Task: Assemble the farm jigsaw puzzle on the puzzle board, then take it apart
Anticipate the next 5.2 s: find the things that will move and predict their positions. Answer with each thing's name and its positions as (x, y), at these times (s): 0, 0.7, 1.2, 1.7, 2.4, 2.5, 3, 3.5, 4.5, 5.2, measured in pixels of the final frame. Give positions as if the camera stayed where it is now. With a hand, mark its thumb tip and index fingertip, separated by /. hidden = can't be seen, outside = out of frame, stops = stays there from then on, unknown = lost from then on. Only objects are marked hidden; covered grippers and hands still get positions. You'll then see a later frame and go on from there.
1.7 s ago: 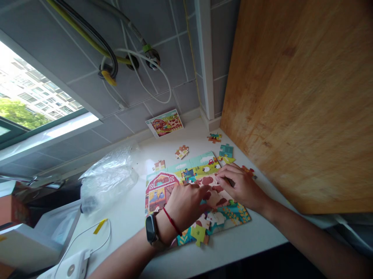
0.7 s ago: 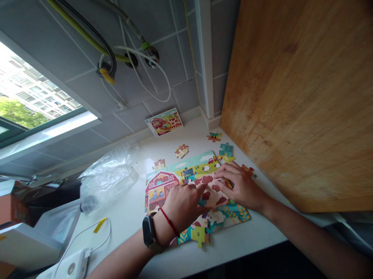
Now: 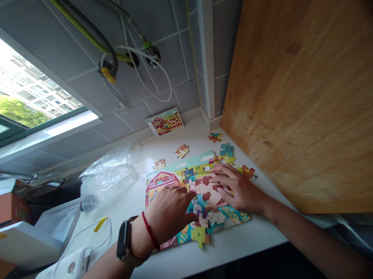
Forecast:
lime green puzzle piece with brown tabs: (200, 236) (200, 236) (203, 235) (207, 238) (204, 226) (205, 226) (198, 191) (197, 184) (192, 200) (193, 204)
left hand: (199, 219)/(197, 200) (198, 232)/(195, 208) (206, 252)/(199, 215) (203, 249)/(202, 219) (200, 231)/(202, 206) (199, 233)/(202, 209) (194, 190)/(198, 185) (195, 174)/(200, 178) (195, 188)/(202, 191) (197, 196)/(199, 196)
right hand: (219, 187)/(208, 183) (214, 198)/(207, 193) (213, 196)/(209, 191) (213, 195)/(209, 190) (213, 196)/(209, 191) (213, 196)/(209, 191) (212, 194)/(208, 191) (217, 188)/(210, 189) (219, 184)/(216, 192) (216, 188)/(219, 198)

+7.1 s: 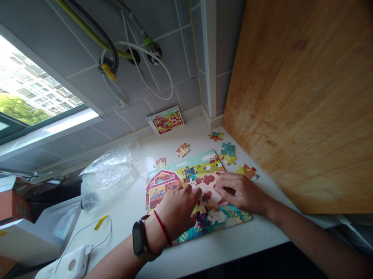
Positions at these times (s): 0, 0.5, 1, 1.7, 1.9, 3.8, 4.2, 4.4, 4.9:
left hand: (191, 215)/(195, 200) (195, 207)/(194, 193) (203, 197)/(192, 186) (201, 195)/(194, 190) (188, 193)/(187, 189) (216, 270)/(212, 274) (188, 200)/(194, 195) (173, 189)/(179, 185) (172, 187)/(177, 189)
right hand: (217, 188)/(220, 197) (217, 188)/(217, 195) (216, 188)/(219, 198) (216, 188)/(221, 198) (216, 188)/(219, 197) (217, 189)/(216, 195) (224, 177)/(222, 184) (236, 164)/(233, 169) (216, 150)/(217, 150)

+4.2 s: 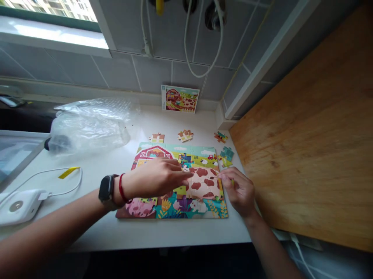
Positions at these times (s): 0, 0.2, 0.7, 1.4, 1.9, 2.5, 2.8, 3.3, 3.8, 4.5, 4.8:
teal, orange and brown puzzle piece: (221, 137) (221, 137) (221, 137) (221, 137) (220, 137) (217, 136) (197, 141) (173, 170) (168, 180) (167, 190) (166, 192)
left hand: (188, 184)/(192, 181) (171, 168)/(177, 166) (166, 165)/(171, 169) (164, 164)/(170, 168) (158, 159)/(169, 163) (157, 161)/(169, 163) (157, 160)/(169, 160) (160, 159)/(168, 160) stops
right hand: (224, 176)/(219, 181) (239, 169)/(233, 172) (225, 149)/(223, 149) (186, 137)/(190, 128) (218, 141)/(218, 135) (217, 138)/(221, 131) (199, 144)/(202, 138) (178, 170)/(171, 162) (171, 183)/(168, 180) (167, 198)/(163, 183) (166, 192)/(164, 182)

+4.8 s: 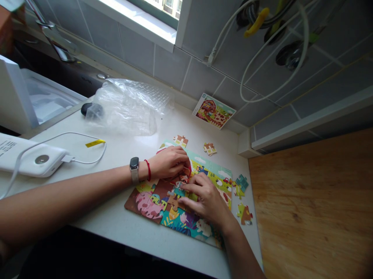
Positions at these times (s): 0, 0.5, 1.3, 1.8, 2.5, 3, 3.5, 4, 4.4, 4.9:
left hand: (182, 164)/(187, 169) (182, 165)/(187, 169) (186, 171)/(189, 173) (169, 199)/(200, 175) (170, 200)/(199, 177) (170, 198)/(198, 178) (179, 184)/(194, 180) (180, 175)/(192, 179) (180, 166)/(192, 171) (182, 154)/(192, 155)
right hand: (178, 200)/(178, 190) (182, 193)/(183, 191) (183, 187)/(182, 186) (183, 187)/(183, 184) (183, 187)/(182, 182) (182, 197)/(180, 180) (174, 200)/(177, 199) (153, 224)/(160, 206) (177, 207)/(172, 192) (230, 164)/(231, 159)

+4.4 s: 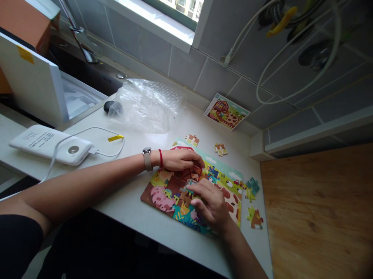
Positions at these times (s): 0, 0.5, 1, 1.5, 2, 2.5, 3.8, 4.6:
teal puzzle piece: (252, 186) (253, 186) (253, 185) (252, 184) (246, 184) (237, 182) (219, 179) (211, 182)
left hand: (192, 165)/(204, 170) (194, 153)/(204, 155) (195, 167)/(201, 172) (194, 167)/(200, 172) (195, 167)/(203, 173) (198, 166)/(204, 172) (204, 178)/(206, 179) (203, 191)/(204, 193)
right hand: (191, 203)/(185, 188) (243, 166)/(243, 161) (249, 183)/(251, 176) (257, 173)/(258, 169) (249, 169)/(243, 174) (237, 184)/(243, 182) (233, 179)/(223, 182) (286, 182)/(267, 181)

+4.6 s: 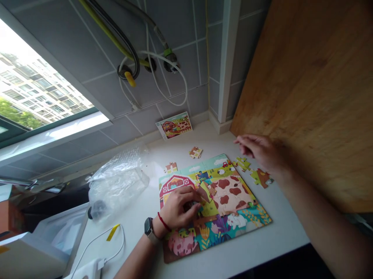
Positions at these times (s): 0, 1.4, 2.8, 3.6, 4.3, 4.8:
yellow-green patterned puzzle piece: (242, 164) (204, 178) stops
left hand: (200, 205)/(204, 204) (195, 196)/(200, 196) (199, 200)/(202, 185) (200, 203)/(204, 188) stops
right hand: (235, 142)/(231, 149) (205, 174)/(200, 168) (208, 183)/(203, 173) (210, 175)/(209, 179) (209, 176)/(211, 182) (263, 180)/(247, 169)

